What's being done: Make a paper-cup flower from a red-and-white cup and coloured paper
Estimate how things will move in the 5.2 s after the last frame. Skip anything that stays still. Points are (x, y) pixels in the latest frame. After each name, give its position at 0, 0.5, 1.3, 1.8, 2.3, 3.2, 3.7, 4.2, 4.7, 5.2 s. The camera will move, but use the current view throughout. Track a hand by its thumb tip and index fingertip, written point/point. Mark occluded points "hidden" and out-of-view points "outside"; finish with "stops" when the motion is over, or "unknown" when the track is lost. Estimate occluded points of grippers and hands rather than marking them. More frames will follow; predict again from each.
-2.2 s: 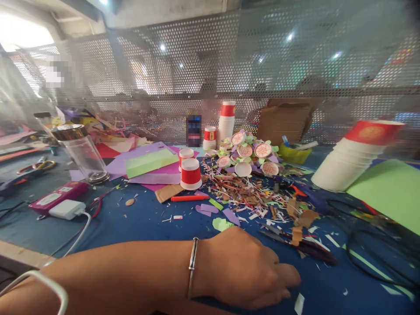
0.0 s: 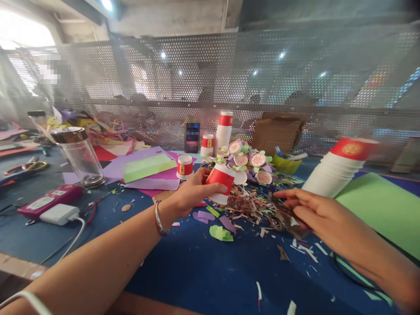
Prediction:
red-and-white paper cup: (220, 183) (223, 185) (227, 188) (227, 189) (228, 187) (231, 194) (230, 198) (228, 199) stops
small black thread snips: (286, 207) (261, 189) (260, 200) (257, 200) (257, 198) (255, 200) (257, 200) (254, 202) (250, 206) (251, 205)
right hand: (285, 204)/(273, 199) (252, 181)/(255, 193) (255, 194)/(252, 205) (249, 197)/(249, 209) (250, 196)/(250, 209) (247, 194)/(252, 214) (251, 192)/(257, 213) (248, 193)/(252, 212) (245, 194)/(247, 210) (244, 195)/(246, 212)

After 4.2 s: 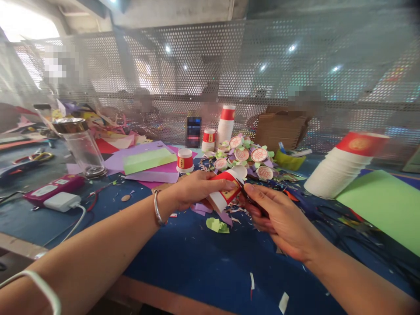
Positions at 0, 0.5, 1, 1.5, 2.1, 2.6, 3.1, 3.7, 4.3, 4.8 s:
small black thread snips: (247, 191) (246, 194) (246, 194) (245, 194) (242, 194) (246, 190) (249, 194) (247, 196) (256, 188) (251, 191)
left hand: (238, 184)/(230, 194) (240, 186)/(227, 199) (242, 189)/(223, 199) (243, 192)/(226, 199) (239, 196)/(216, 200) (239, 192)/(229, 194) (238, 196)/(227, 181) (237, 200)/(225, 188) (230, 176)/(237, 181) (233, 183)/(234, 171)
right hand: (244, 184)/(248, 204) (240, 185)/(243, 202) (241, 186)/(242, 203) (241, 184)/(240, 201) (239, 187)/(242, 205) (242, 184)/(247, 204) (244, 186)/(251, 207) (242, 189)/(250, 211) (252, 184)/(257, 205) (249, 184)/(254, 205)

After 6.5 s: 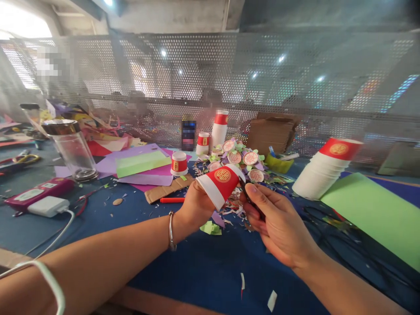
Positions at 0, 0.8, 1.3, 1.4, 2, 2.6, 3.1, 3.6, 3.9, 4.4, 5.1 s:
red-and-white paper cup: hidden (218, 198) (214, 199) (212, 201) (211, 202) (210, 199) (209, 198) (205, 201) (210, 205) (210, 202) (213, 204)
small black thread snips: (247, 190) (241, 191) (235, 195) (233, 197) (236, 194) (235, 197) (233, 197) (230, 202) (232, 201) (230, 198) (231, 196)
right hand: (245, 185)/(246, 203) (241, 189)/(244, 209) (232, 194)/(240, 213) (231, 196)/(239, 215) (233, 195)/(239, 214) (233, 196)/(239, 215) (230, 197)/(238, 216) (229, 202)/(235, 220) (228, 202)/(238, 220) (226, 200)/(234, 217) (227, 198)/(234, 217)

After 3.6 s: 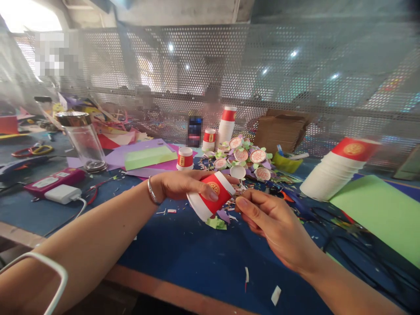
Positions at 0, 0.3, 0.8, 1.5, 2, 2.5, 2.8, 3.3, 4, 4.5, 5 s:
red-and-white paper cup: (212, 195) (217, 199) (217, 197) (220, 198) (221, 194) (225, 189) stops
small black thread snips: (238, 197) (240, 196) (238, 193) (238, 192) (238, 190) (248, 185) (245, 188) (244, 187) (242, 189) (241, 189) (238, 189)
left hand: (221, 200)/(238, 184) (229, 207)/(241, 188) (229, 205)/(233, 194) (231, 207)/(230, 197) (233, 211)/(228, 193) (234, 188)/(241, 180) (239, 196)/(240, 187) (238, 198)/(235, 185) (234, 201)/(230, 178) (231, 201)/(230, 170) (231, 204)/(228, 173)
right hand: (237, 197)/(242, 215) (236, 197)/(245, 216) (234, 195)/(240, 212) (235, 193)/(241, 212) (235, 191)/(240, 208) (246, 188)/(248, 205) (242, 191)/(246, 207) (242, 191)/(244, 206) (240, 191)/(243, 207) (238, 191)/(241, 206) (235, 190)/(239, 206)

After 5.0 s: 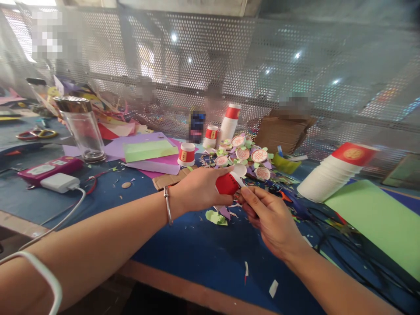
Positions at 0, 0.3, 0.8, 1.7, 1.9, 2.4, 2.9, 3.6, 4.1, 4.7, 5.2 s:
red-and-white paper cup: (228, 186) (228, 185) (226, 188) (222, 190) (221, 191) (224, 191) (225, 186) (227, 185) (230, 186) (230, 188) (232, 204)
left hand: (235, 201)/(232, 170) (238, 200)/(234, 176) (239, 185)/(237, 189) (238, 197)/(231, 190) (238, 200)/(229, 194) (238, 201)/(232, 190) (236, 201)/(230, 185) (238, 202)/(232, 181) (245, 184)/(233, 187) (241, 188)/(228, 190) (249, 197)/(226, 204)

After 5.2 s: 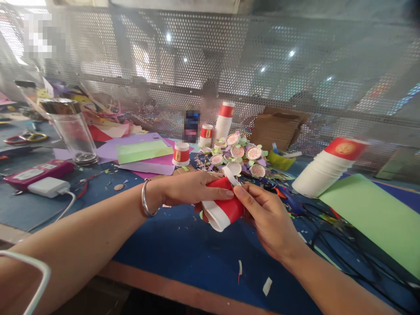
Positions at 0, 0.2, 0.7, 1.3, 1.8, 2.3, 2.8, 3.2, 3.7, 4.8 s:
red-and-white paper cup: (223, 203) (225, 203) (221, 194) (209, 209) (226, 177) (233, 175) (237, 175) (236, 175) (239, 150) (253, 159)
small black thread snips: (238, 185) (239, 184) (239, 185) (222, 196) (249, 183) (259, 181) (263, 180) (260, 187) (243, 183) (243, 185)
left hand: (239, 196)/(217, 203) (247, 194)/(223, 211) (230, 178)/(225, 173) (217, 190)/(220, 189) (221, 161)/(214, 162) (222, 162)/(214, 170) (225, 167)/(216, 177) (222, 171)/(218, 183) (228, 159)/(221, 166) (243, 175)/(231, 178)
right hand: (236, 188)/(237, 203) (237, 187)/(235, 201) (237, 186)/(240, 203) (220, 199)/(223, 208) (236, 189)/(243, 190) (243, 183)/(251, 179) (247, 181)/(249, 177) (243, 187)/(249, 188) (244, 183)/(240, 188) (243, 185)/(240, 192)

